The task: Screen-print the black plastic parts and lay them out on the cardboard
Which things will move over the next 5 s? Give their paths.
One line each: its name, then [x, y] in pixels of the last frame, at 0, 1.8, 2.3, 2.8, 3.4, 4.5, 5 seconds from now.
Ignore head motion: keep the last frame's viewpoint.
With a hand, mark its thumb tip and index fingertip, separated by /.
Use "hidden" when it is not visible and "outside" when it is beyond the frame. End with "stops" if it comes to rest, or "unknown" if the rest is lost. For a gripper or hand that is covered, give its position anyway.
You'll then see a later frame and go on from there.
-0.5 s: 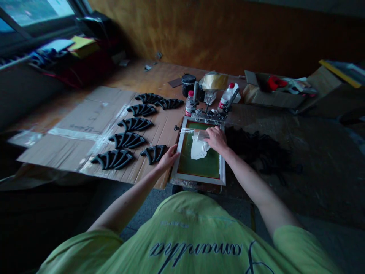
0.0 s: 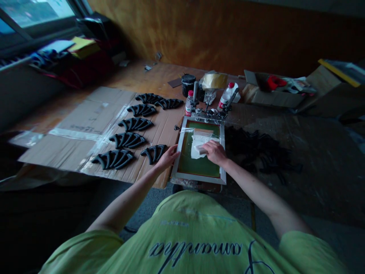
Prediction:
screen printing frame with green mesh: [200, 151] [225, 99] [225, 99] [206, 145] [200, 149] [223, 101] [226, 97]
small squeegee: [202, 148] hidden hidden [207, 121] [202, 154] hidden hidden
black plastic part: hidden hidden [203, 150] hidden hidden [201, 151] [163, 160]
left hand: [181, 152]/[178, 146] [147, 157]/[151, 163] [160, 126]/[164, 130] [174, 133]/[179, 135] [181, 152]/[178, 147] [174, 104]/[182, 108] [167, 152]/[169, 158]
right hand: [206, 151]/[203, 151] [241, 154]/[237, 155] [211, 151]/[207, 147] [226, 138]/[223, 133] [205, 155]/[203, 156] [206, 150]/[210, 150] [213, 149]/[212, 150]

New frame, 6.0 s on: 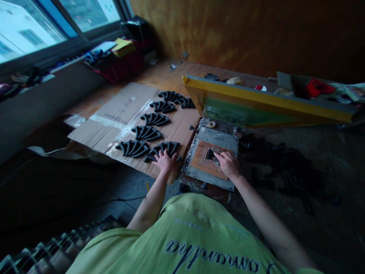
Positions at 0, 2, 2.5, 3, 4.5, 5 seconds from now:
screen printing frame with green mesh: [251, 105] [251, 105] [251, 105] [251, 105] [212, 152] [212, 153]
small squeegee: hidden hidden hidden hidden [215, 139] [219, 158]
fan-shaped bunch of black plastic parts: [165, 149] [183, 114] stops
right hand: [219, 158]/[213, 154] [257, 172]/[260, 167] [247, 137]/[245, 134] [251, 150]/[248, 149] [216, 141]/[218, 136] [215, 159]/[214, 160]

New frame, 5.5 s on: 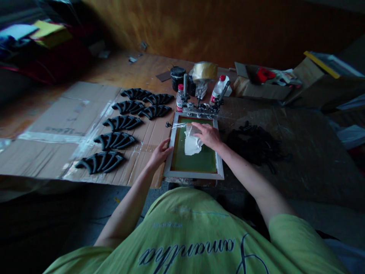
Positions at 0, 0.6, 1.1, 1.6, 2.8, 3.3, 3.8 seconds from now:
screen printing frame with green mesh: [194, 145] [211, 94] [213, 94] [213, 94] [213, 94] [208, 102] [194, 144]
black plastic part: hidden [196, 147] [163, 140] [155, 145] stops
black plastic part: hidden hidden hidden hidden [219, 143] [196, 147] hidden
left hand: [174, 147]/[171, 140] [162, 100]/[171, 101] [169, 145]/[168, 149] [160, 150]/[153, 151] [155, 122]/[160, 128] [154, 95]/[166, 103] [174, 148]/[171, 142]
right hand: [194, 135]/[192, 125] [202, 148]/[205, 147] [218, 151]/[211, 151] [235, 157]/[230, 158] [221, 146]/[218, 140] [203, 150]/[197, 146] [194, 134]/[196, 126]

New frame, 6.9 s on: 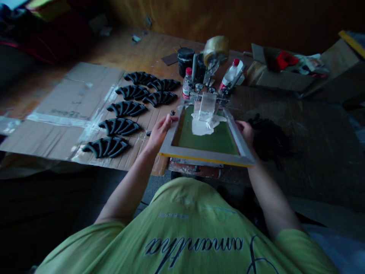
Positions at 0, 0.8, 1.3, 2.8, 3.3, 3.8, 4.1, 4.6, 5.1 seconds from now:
screen printing frame with green mesh: [205, 133] [199, 135] [201, 134] [230, 72] [230, 72] [205, 132] [199, 135] stops
small squeegee: [208, 104] [204, 138] [205, 115] hidden hidden [208, 106] [203, 120] [204, 139] [206, 113]
black plastic part: hidden hidden hidden [242, 143] [201, 139] hidden hidden hidden hidden
left hand: [171, 116]/[176, 117] [178, 138]/[177, 132] [177, 134]/[175, 128] [152, 138]/[147, 144] [158, 85]/[168, 94] [172, 118]/[176, 122] [178, 139]/[175, 131] [178, 138]/[175, 132] [177, 133]/[176, 127]

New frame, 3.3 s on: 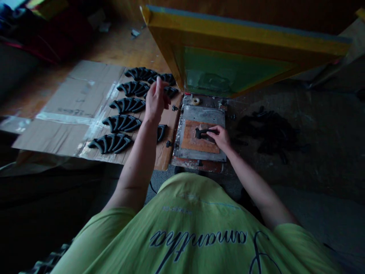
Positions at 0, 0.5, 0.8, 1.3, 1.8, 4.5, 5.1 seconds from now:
screen printing frame with green mesh: [231, 59] [206, 126] [201, 129] stops
small squeegee: hidden [209, 98] [205, 112] [206, 132] [207, 105] [206, 111] [205, 129]
black plastic part: [204, 133] hidden hidden hidden hidden [143, 138] [143, 138]
left hand: [158, 78]/[168, 87] [172, 111]/[177, 115] [180, 133]/[177, 126] [180, 133]/[177, 127] [179, 127]/[177, 122] [179, 132]/[176, 125] [179, 132]/[178, 127]

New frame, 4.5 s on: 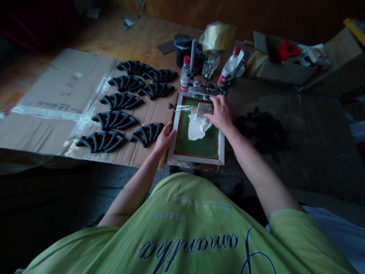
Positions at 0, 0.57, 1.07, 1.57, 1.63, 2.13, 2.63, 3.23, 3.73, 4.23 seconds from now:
screen printing frame with green mesh: [197, 127] [199, 128] [202, 128] [229, 63] [233, 58] stops
small squeegee: [204, 110] [203, 129] [207, 106] hidden hidden hidden hidden hidden hidden hidden
black plastic part: [159, 129] [159, 129] [159, 129] [159, 129] [159, 129] [159, 129] [159, 129] [158, 127] [157, 104] [168, 104]
black plastic part: [153, 131] [153, 131] [153, 131] [153, 131] [153, 131] [153, 131] [153, 131] [153, 129] [151, 105] [162, 104]
black plastic part: [147, 133] [147, 133] [147, 133] [147, 133] [147, 133] [147, 133] [147, 133] [142, 127] [137, 98] [151, 97]
black plastic part: [137, 138] [137, 138] [137, 138] [137, 138] [137, 138] [137, 138] [137, 138] [135, 132] [128, 99] [142, 98]
black plastic part: hidden hidden hidden [199, 131] [198, 130] [134, 142] [133, 144] [131, 145] [127, 115] [137, 109]
black plastic part: hidden hidden hidden hidden hidden hidden [241, 133] [196, 131] stops
left hand: [176, 131]/[172, 123] [176, 131]/[174, 126] [174, 125]/[173, 119] [161, 68]/[173, 77] [177, 92]/[183, 101] [142, 139]/[150, 145] [137, 142]/[135, 150] [159, 136]/[150, 135] [156, 115]/[150, 111] [162, 113]/[157, 108]
right hand: [207, 112]/[211, 102] [201, 132]/[201, 133] [205, 105]/[208, 92] [203, 132]/[207, 133] [203, 131]/[206, 131] [229, 129]/[229, 131] [235, 132]/[238, 130] [203, 132]/[198, 131] stops

